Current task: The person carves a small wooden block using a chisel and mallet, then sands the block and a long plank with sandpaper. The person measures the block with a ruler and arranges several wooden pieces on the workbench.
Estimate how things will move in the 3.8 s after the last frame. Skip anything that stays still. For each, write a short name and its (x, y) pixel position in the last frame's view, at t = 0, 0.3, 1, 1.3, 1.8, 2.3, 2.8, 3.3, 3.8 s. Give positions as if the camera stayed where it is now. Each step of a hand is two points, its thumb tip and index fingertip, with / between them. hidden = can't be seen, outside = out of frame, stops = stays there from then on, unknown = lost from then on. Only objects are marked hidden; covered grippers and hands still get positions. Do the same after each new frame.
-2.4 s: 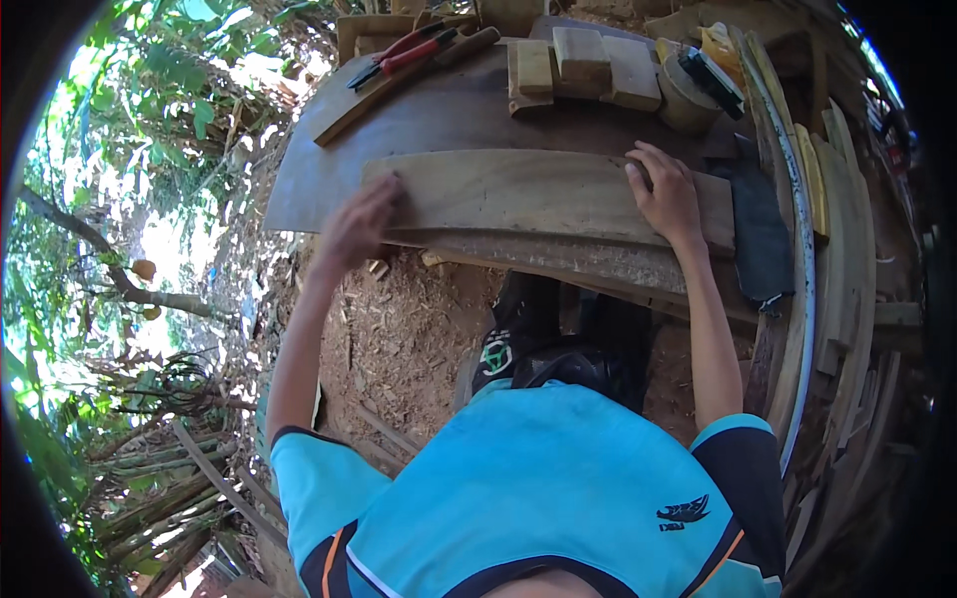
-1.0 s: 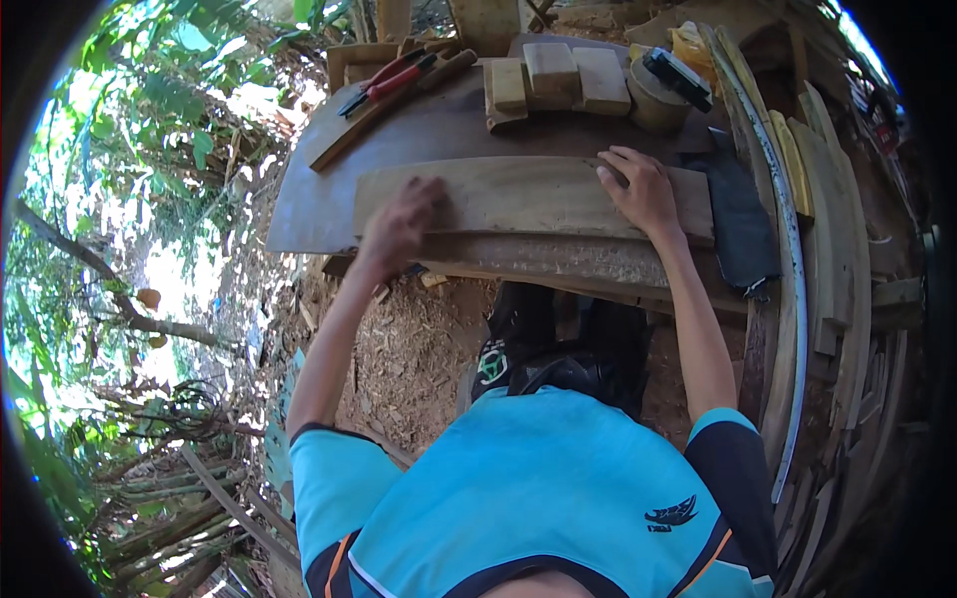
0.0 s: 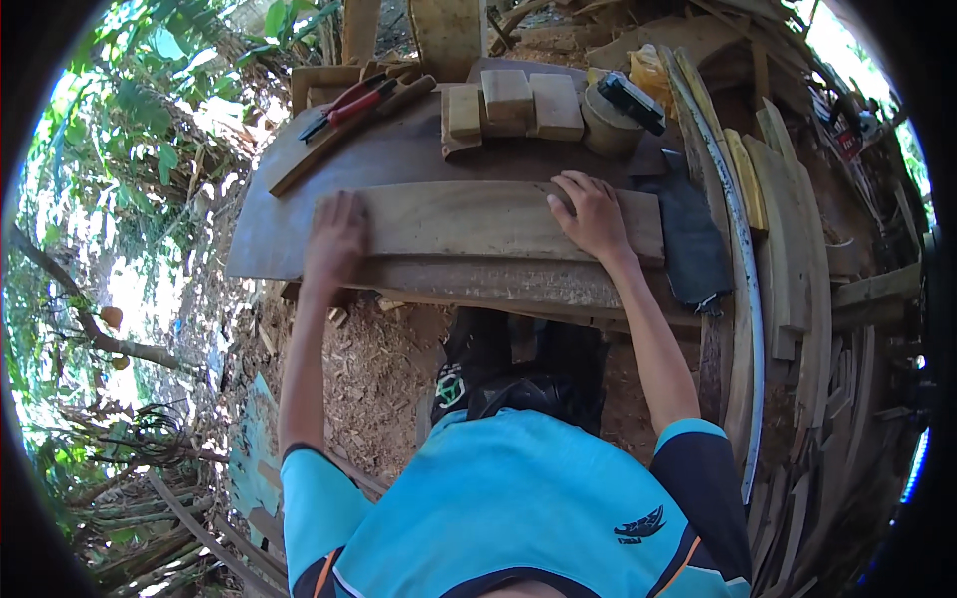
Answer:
left hand: (376, 224)/(375, 194) (368, 232)/(365, 197) (385, 228)/(391, 200) (367, 216)/(371, 183) (397, 232)/(407, 198) (521, 285)/(568, 261) (514, 256)/(562, 230) (387, 213)/(391, 178) (357, 223)/(356, 192)

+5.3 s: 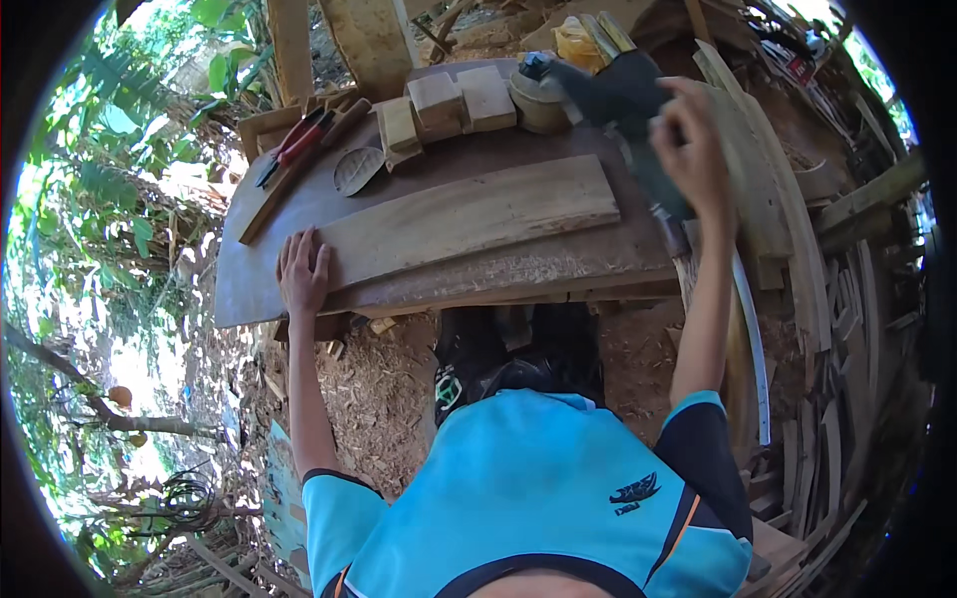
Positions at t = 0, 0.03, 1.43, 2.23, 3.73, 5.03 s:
long wooden plank: (453, 220) (452, 222) (439, 235) (437, 233) (432, 228) (466, 219)
dark sandpaper sheet: (628, 117) (610, 124) (426, 236) (441, 246) (290, 260) (342, 243)
left hand: (325, 247)/(310, 226) (324, 249)/(309, 227) (461, 207)/(439, 178) (466, 257)/(467, 228) (322, 224)/(299, 201) (403, 203)/(373, 177)
right hand: (673, 113)/(676, 112) (640, 124)/(642, 120) (497, 173)/(494, 141) (565, 187)/(567, 160) (555, 186)/(574, 176) (564, 189)/(579, 177)

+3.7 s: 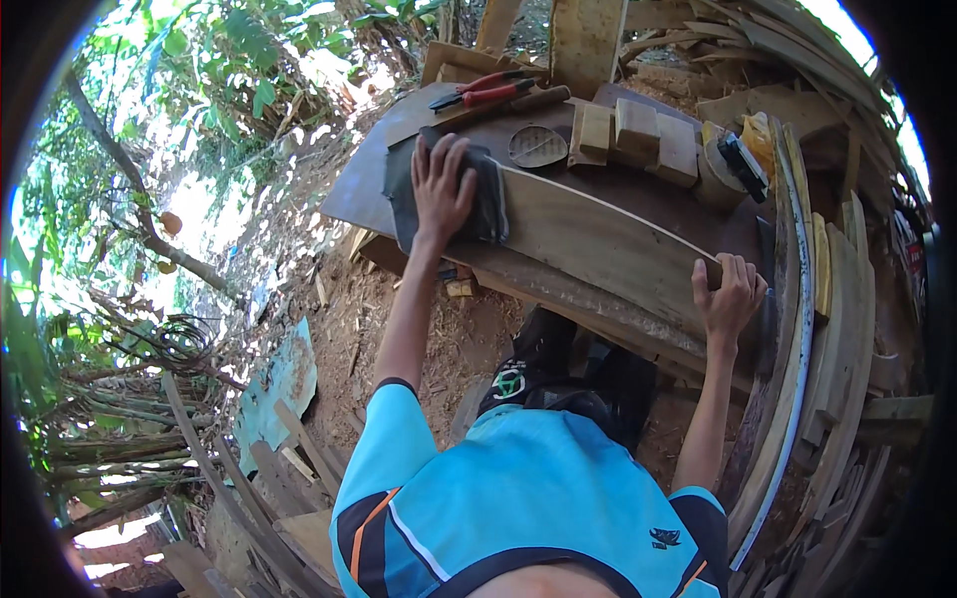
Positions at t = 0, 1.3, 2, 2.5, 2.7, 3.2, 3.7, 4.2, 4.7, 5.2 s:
long wooden plank: (583, 236) (612, 245) (612, 248) (591, 247) (616, 273) (572, 303) (580, 276) (578, 265) (541, 317) (484, 331)
dark sandpaper sheet: (446, 191) (503, 204) (514, 207) (443, 189) (537, 230) (463, 254) (602, 279) (602, 275) (570, 321) (583, 303)
left hand: (488, 176)/(479, 144) (570, 201)/(556, 163) (582, 215)/(584, 174) (487, 163)/(467, 163) (595, 260)/(575, 236) (469, 306)/(494, 234) (612, 337)/(646, 280) (448, 224)/(409, 231) (356, 323)/(360, 319) (278, 348)/(278, 330)
right hand: (703, 262)/(719, 262) (705, 267)/(720, 265) (702, 268)/(718, 266) (708, 287)/(737, 284) (700, 311)/(732, 308) (656, 378)/(686, 364) (654, 315)/(668, 278) (576, 289)/(579, 250) (559, 333)/(560, 286) (592, 319)/(601, 267)

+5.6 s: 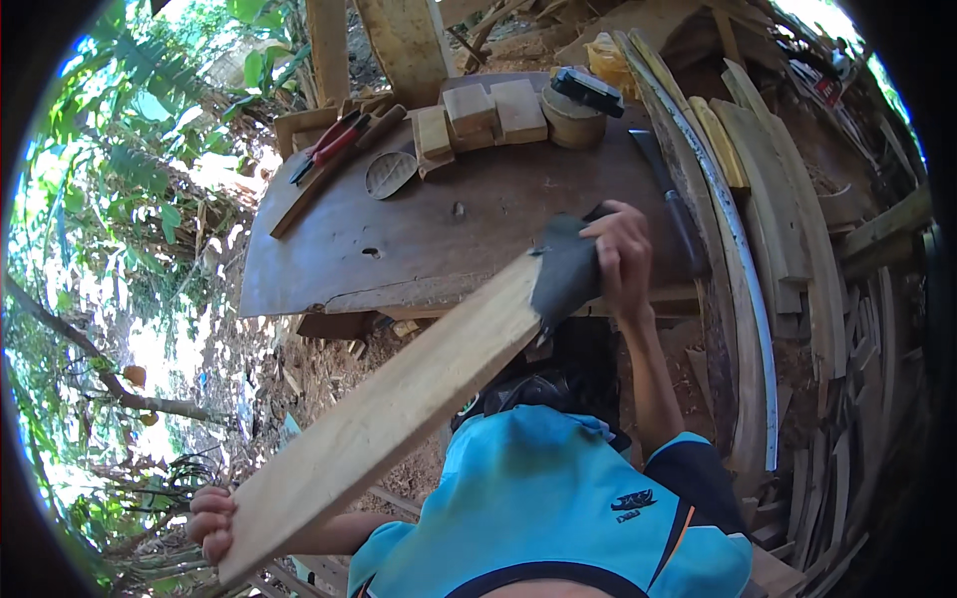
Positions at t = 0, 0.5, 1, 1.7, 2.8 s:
long wooden plank: (434, 371) (396, 399) (405, 378) (373, 398) (380, 361)
dark sandpaper sheet: (571, 266) (470, 308) (509, 263) (463, 338) (496, 281)
left hand: (234, 548)/(229, 533) (266, 570)/(244, 555) (251, 557)/(224, 541) (236, 563)/(211, 548) (197, 482)/(213, 459)
right hand: (595, 243)/(586, 235) (467, 313)/(436, 266) (477, 266)/(462, 225) (441, 355)/(414, 284) (503, 251)/(497, 206)

